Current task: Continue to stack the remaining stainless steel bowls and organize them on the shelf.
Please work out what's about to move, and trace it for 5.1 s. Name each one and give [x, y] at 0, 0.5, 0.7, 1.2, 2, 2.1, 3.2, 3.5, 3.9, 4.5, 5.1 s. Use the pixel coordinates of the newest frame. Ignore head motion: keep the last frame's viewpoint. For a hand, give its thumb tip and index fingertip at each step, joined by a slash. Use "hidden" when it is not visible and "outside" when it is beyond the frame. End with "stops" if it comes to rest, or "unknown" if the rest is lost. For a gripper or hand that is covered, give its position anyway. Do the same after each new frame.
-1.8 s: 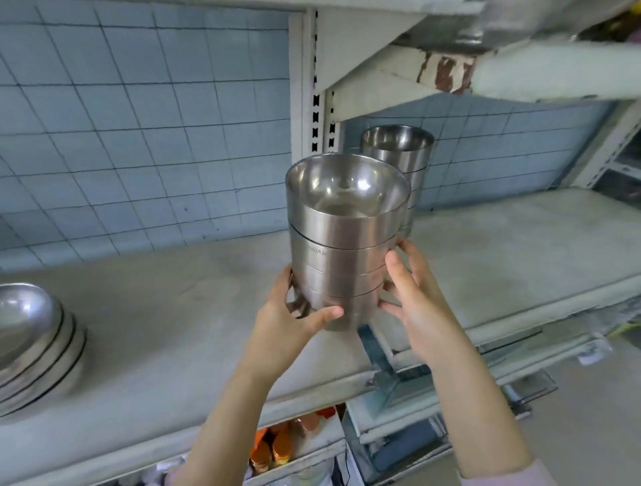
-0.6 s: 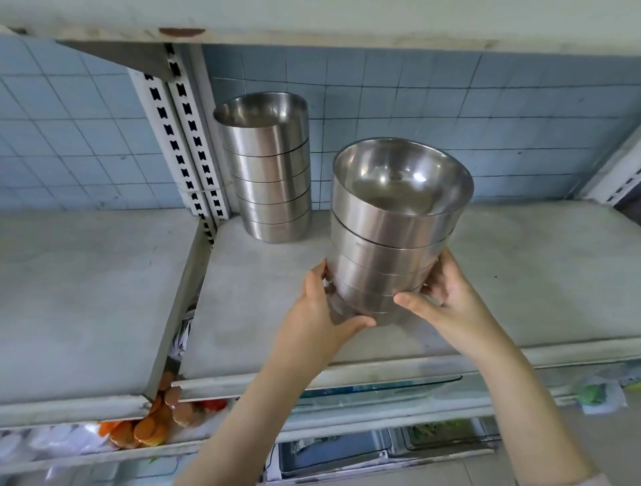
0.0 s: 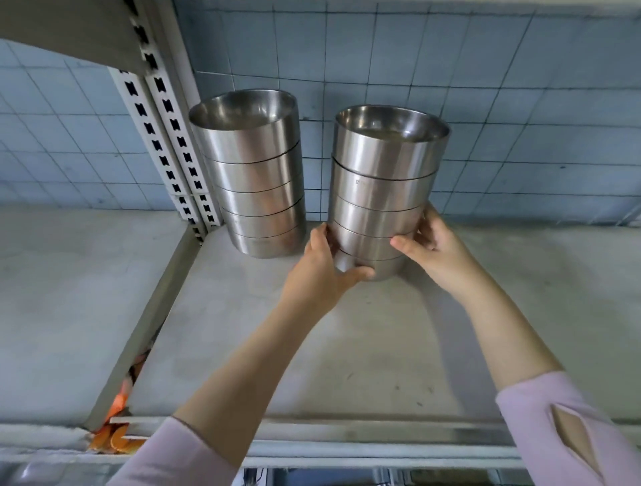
tall stack of straight-sided steel bowls: [383, 190] [379, 176] [378, 176] [381, 175] [370, 188] stops
left hand: [382, 272]/[331, 230] [382, 252]/[332, 220] [385, 251]/[331, 220] [382, 250]/[330, 220] outside outside outside outside outside outside outside
right hand: [384, 242]/[399, 202] [393, 221]/[396, 191] [391, 217]/[409, 175] [412, 142]/[435, 101] [40, 376]/[68, 323] outside outside outside outside outside outside

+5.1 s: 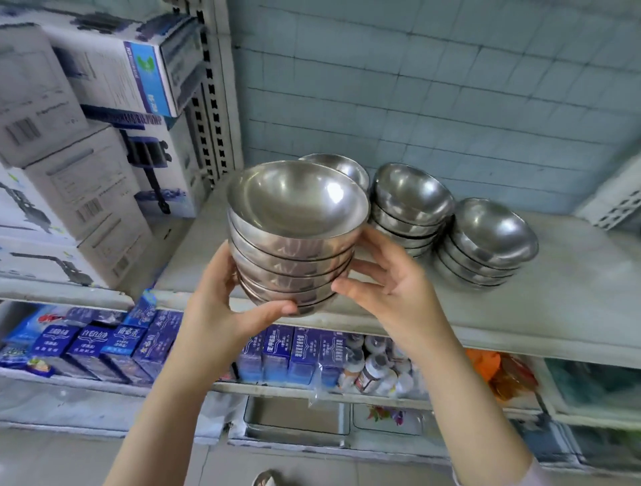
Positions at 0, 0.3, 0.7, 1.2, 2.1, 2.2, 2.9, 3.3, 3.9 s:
stack of small rounded steel bowls: [295, 235] [506, 288] outside outside outside outside outside outside outside
left hand: [300, 301]/[268, 247] [516, 372]/[442, 280] outside outside outside outside outside outside outside
right hand: [335, 289]/[351, 224] [550, 365]/[558, 284] outside outside outside outside outside outside outside

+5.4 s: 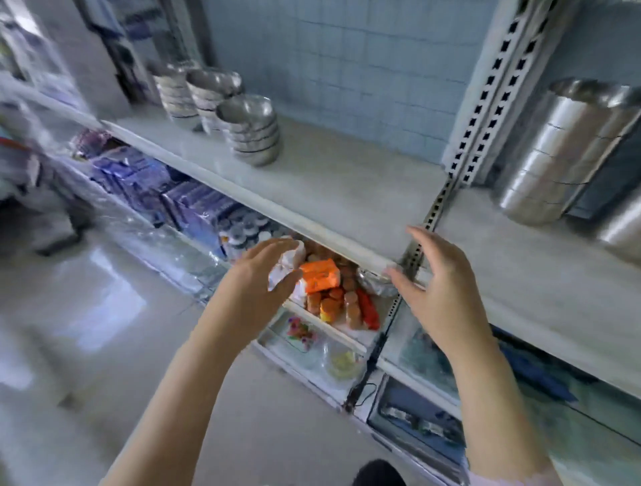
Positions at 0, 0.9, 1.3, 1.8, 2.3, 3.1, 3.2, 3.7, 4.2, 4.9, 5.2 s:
stack of small rounded steel bowls: [177, 94] [177, 94] [189, 91] [164, 93] [160, 92] [149, 86] [154, 89] [150, 87] [124, 79] [144, 166] [236, 229]
left hand: [297, 275]/[296, 246] [125, 136]/[115, 118] [176, 112]/[182, 102] [147, 118]/[171, 105] [153, 124]/[168, 100] [141, 95]/[155, 76] [146, 98]/[158, 80] [135, 89]/[156, 80] [115, 84]/[138, 76] [136, 164]/[178, 148] [221, 214]/[267, 197]
right hand: [387, 270]/[405, 231] [157, 98]/[156, 75] [161, 93]/[167, 73] [141, 107]/[182, 92] [137, 95]/[171, 94] [135, 82]/[179, 66] [146, 89]/[185, 71] [137, 76]/[193, 81] [110, 77]/[167, 84] [114, 188]/[193, 184] [228, 279]/[297, 270]

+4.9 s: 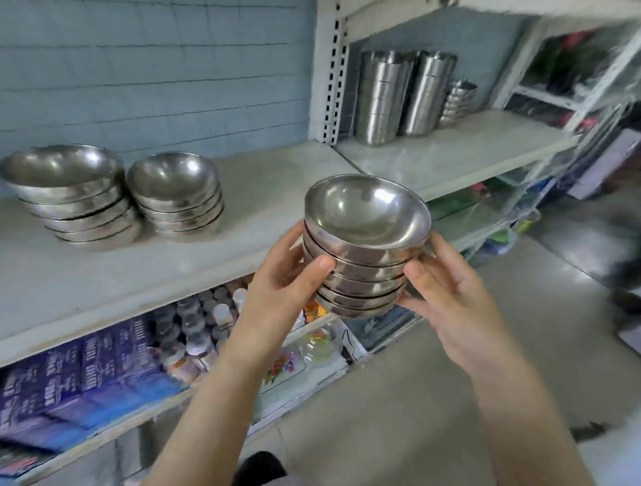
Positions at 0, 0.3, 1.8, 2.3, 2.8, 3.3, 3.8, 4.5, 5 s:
stack of small rounded steel bowls: [363, 245] [459, 214] [520, 107] [506, 98] [499, 91] [490, 92] [531, 81] hidden hidden
left hand: [338, 258]/[320, 219] [439, 218]/[423, 191] [511, 136]/[491, 117] [505, 122]/[478, 110] [498, 113]/[481, 101] [485, 115]/[461, 113] [511, 136]/[497, 125] [514, 271]/[495, 266] [313, 320]/[277, 318]
right hand: [404, 269]/[403, 220] [489, 240]/[490, 205] [527, 125]/[513, 108] [509, 116]/[498, 105] [493, 113]/[486, 101] [489, 110]/[480, 101] [526, 117]/[519, 106] [487, 201]/[458, 184] [272, 210]/[242, 179]

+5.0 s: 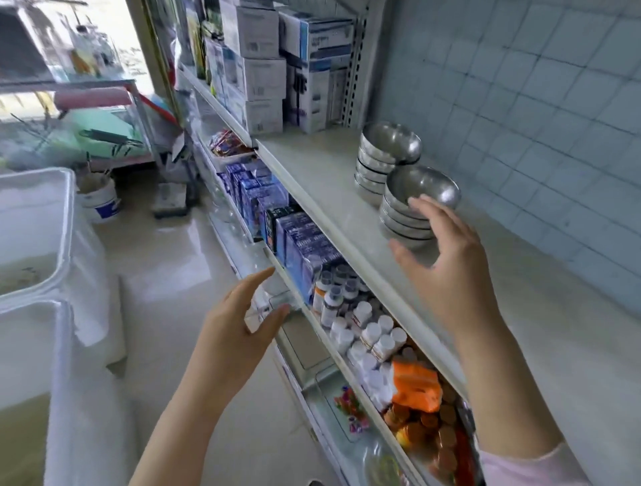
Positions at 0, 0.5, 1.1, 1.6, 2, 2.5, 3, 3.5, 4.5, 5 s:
stack of small rounded steel bowls: [386, 158] [386, 158] [369, 153] [347, 138] [347, 141] [349, 146] [345, 143] stops
left hand: [287, 309]/[277, 266] [342, 184]/[342, 154] [349, 180]/[362, 140] [329, 169]/[343, 131] [328, 168]/[343, 135] [324, 165]/[344, 139] [324, 153]/[340, 129] [324, 148]/[340, 127] [325, 150]/[338, 127] [324, 151]/[342, 138]
right hand: [393, 244]/[408, 205] [379, 149]/[405, 123] [361, 138]/[389, 115] [321, 141]/[378, 130] [322, 144]/[370, 129] [332, 161]/[371, 142] [332, 159]/[371, 143] [333, 163]/[374, 148] [323, 137]/[386, 139] [322, 133]/[385, 133]

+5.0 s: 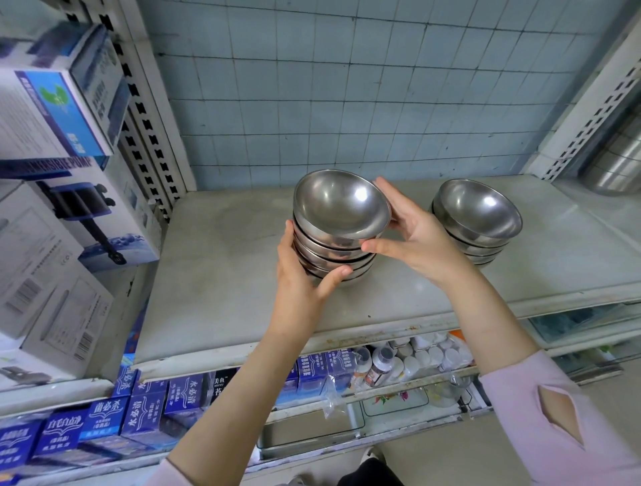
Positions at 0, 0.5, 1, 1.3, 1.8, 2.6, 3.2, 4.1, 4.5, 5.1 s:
stack of small rounded steel bowls: [339, 224] [336, 229] [470, 259] outside outside outside outside outside outside outside
left hand: [350, 264]/[292, 224] [344, 267]/[308, 220] [447, 319]/[405, 228] outside/[624, 284] outside outside outside outside outside outside
right hand: [357, 248]/[376, 180] [379, 237]/[377, 213] [560, 299]/[537, 242] outside outside outside outside outside outside outside

